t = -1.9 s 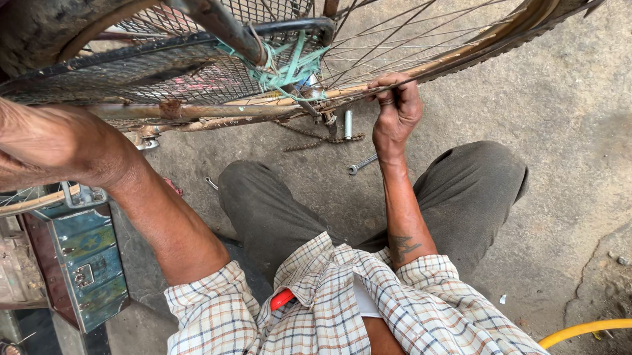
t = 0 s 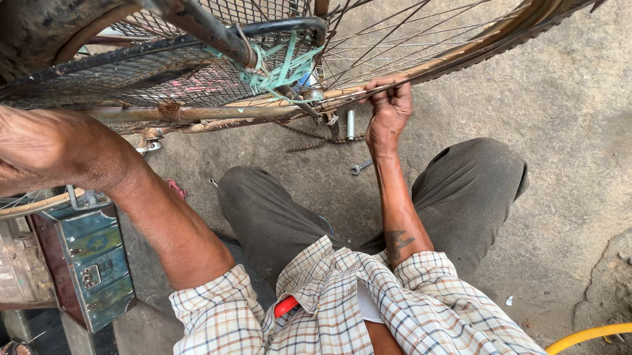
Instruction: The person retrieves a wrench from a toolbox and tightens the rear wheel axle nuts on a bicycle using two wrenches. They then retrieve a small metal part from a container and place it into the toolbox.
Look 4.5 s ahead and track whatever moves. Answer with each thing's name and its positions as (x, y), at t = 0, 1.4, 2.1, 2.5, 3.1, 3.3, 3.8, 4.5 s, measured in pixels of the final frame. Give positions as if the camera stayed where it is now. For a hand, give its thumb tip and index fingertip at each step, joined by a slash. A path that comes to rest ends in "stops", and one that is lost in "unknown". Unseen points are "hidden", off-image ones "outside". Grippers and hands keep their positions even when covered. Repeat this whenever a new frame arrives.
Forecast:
right hand: (377, 84)/(382, 83) (384, 80)/(385, 74) (371, 90)/(374, 92) (394, 80)/(396, 77) (378, 82)/(380, 79) (359, 90)/(362, 86) (384, 81)/(388, 76) (386, 85)/(388, 84)

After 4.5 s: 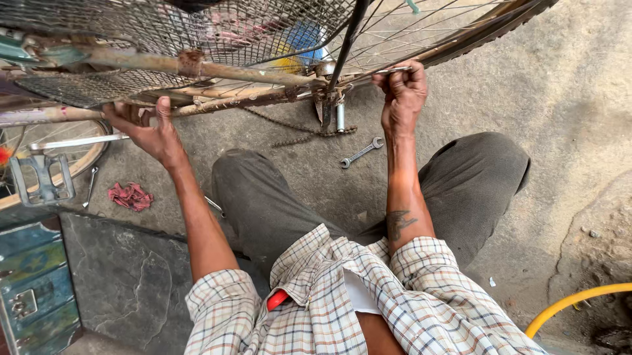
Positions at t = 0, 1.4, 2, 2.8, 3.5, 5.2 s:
rusty bicycle with mesh wheel guard: (247, 54) (218, 66) (201, 77) (179, 82) (109, 116) (166, 93)
flat rusty multi-hole wrench: (393, 73) (394, 73) (399, 68) (407, 68) (380, 160) (380, 160)
left hand: (166, 102)/(110, 107) (183, 93)/(133, 93) (188, 96)/(140, 85) (193, 94)/(141, 85) (164, 96)/(128, 71) (191, 86)/(147, 65)
right hand: (396, 68)/(398, 67) (388, 73)/(394, 68) (395, 63)/(398, 60) (405, 69)/(407, 68) (359, 147)/(348, 135) (339, 142)/(340, 136)

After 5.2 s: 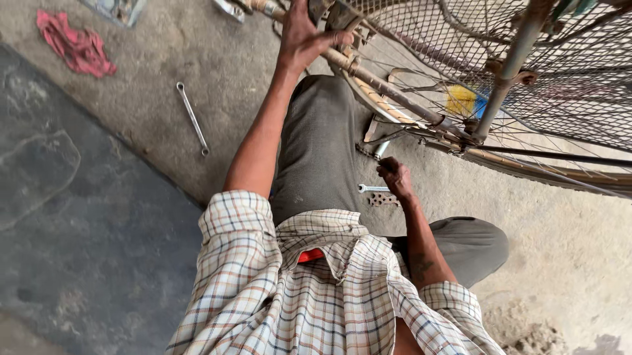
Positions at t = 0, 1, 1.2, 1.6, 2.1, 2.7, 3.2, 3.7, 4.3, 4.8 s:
rusty bicycle with mesh wheel guard: (444, 74) (391, 80) (384, 59) (384, 59) (384, 59) (393, 44) (410, 40) stops
long silver ring wrench: (193, 119) (193, 119) (193, 119) (195, 116) (326, 141) (474, 205) (494, 199) (535, 219) (524, 181) (519, 189)
left hand: (352, 43)/outside (316, 47)/(293, 19) (257, 70)/(243, 58) (211, 135)/(193, 136) (292, 170)/(295, 163) (344, 33)/outside (345, 34)/outside stops
right hand: (378, 168)/(380, 163) (373, 160)/(373, 155) (380, 168)/(381, 163) (375, 166)/(376, 161) (331, 150)/(327, 121) (454, 190)/(460, 179) (465, 177)/(472, 175) (547, 221)/(539, 204) (552, 200)/(522, 176) (571, 213)/(580, 214)

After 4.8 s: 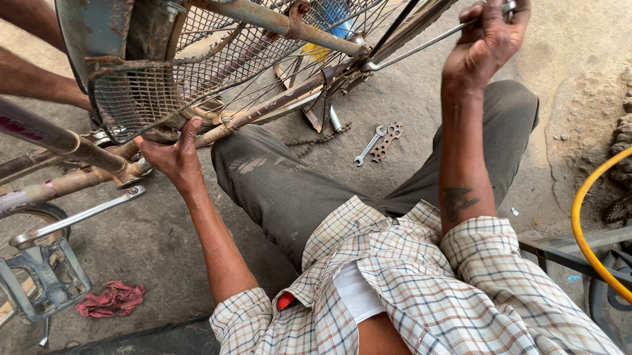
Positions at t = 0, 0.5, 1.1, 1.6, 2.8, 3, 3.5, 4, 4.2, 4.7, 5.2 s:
long silver ring wrench: (439, 37) (336, 107) (430, 47) (332, 104) (342, 95) (423, 42) (409, 64) (435, 65) (440, 39) (412, 34) (434, 32)
left hand: (195, 120)/(143, 112) (195, 121)/(145, 113) (195, 122)/(138, 114) (196, 121)/(134, 110) (197, 124)/(135, 112) (195, 123)/(136, 110) (191, 116)/(130, 113) (195, 123)/(133, 112) (197, 121)/(131, 111) (197, 125)/(134, 110) (199, 128)/(146, 116)
right hand: (494, 4)/outside (311, 139)/(313, 140) (477, 25)/(477, 29) (305, 154)/(304, 125) (298, 119)/(302, 112) (458, 15)/(455, 24) (460, 35)/(453, 40) (415, 80)/(401, 83) (412, 67)/(409, 65) (401, 52)/(415, 59) (402, 51)/(415, 59)

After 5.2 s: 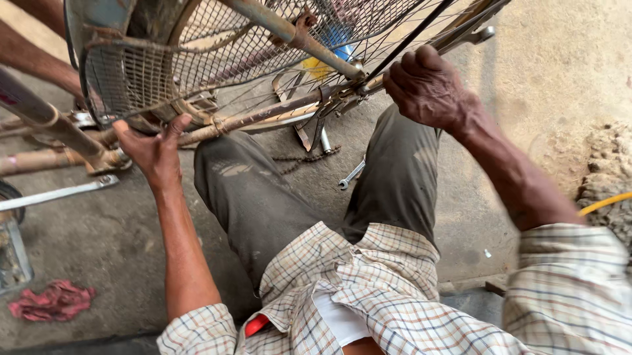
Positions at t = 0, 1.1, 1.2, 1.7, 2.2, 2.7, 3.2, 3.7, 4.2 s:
rusty bicycle with mesh wheel guard: (217, 74) (203, 98) (204, 97) (212, 91) (205, 105) (197, 104) (197, 104) (200, 79) (211, 77)
left hand: (186, 118)/(132, 98) (169, 130)/(131, 127) (204, 146)/(193, 143) (271, 129)/(246, 107) (264, 116)/(237, 100) (318, 139)/(314, 125) (16, 233)/(0, 222) (32, 41)/outside (39, 61)/(11, 63)
right hand: (396, 78)/(407, 87) (397, 88)/(395, 83) (399, 89)/(395, 82) (404, 83)/(406, 86) (406, 82)/(399, 83) (407, 82)/(401, 87) (404, 78)/(400, 85) (405, 79)/(402, 74) (423, 60)/(428, 56)

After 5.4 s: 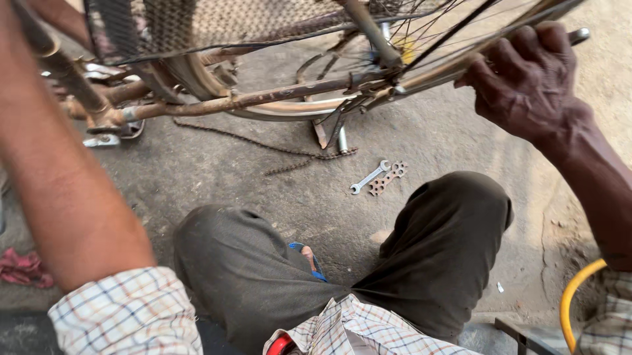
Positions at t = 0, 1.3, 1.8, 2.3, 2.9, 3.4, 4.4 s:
rusty bicycle with mesh wheel guard: (242, 54) hidden hidden (248, 53) (254, 57) (252, 59) (259, 61)
long silver ring wrench: (492, 62) (482, 88) (487, 50) (487, 53) (487, 54) (487, 57) (461, 88)
right hand: (467, 78)/(473, 66) (462, 85)/(476, 87) (460, 60)/(471, 58) (459, 57)/(468, 52) (468, 61)/(474, 66) (465, 67)/(474, 68) (458, 71)/(454, 85)

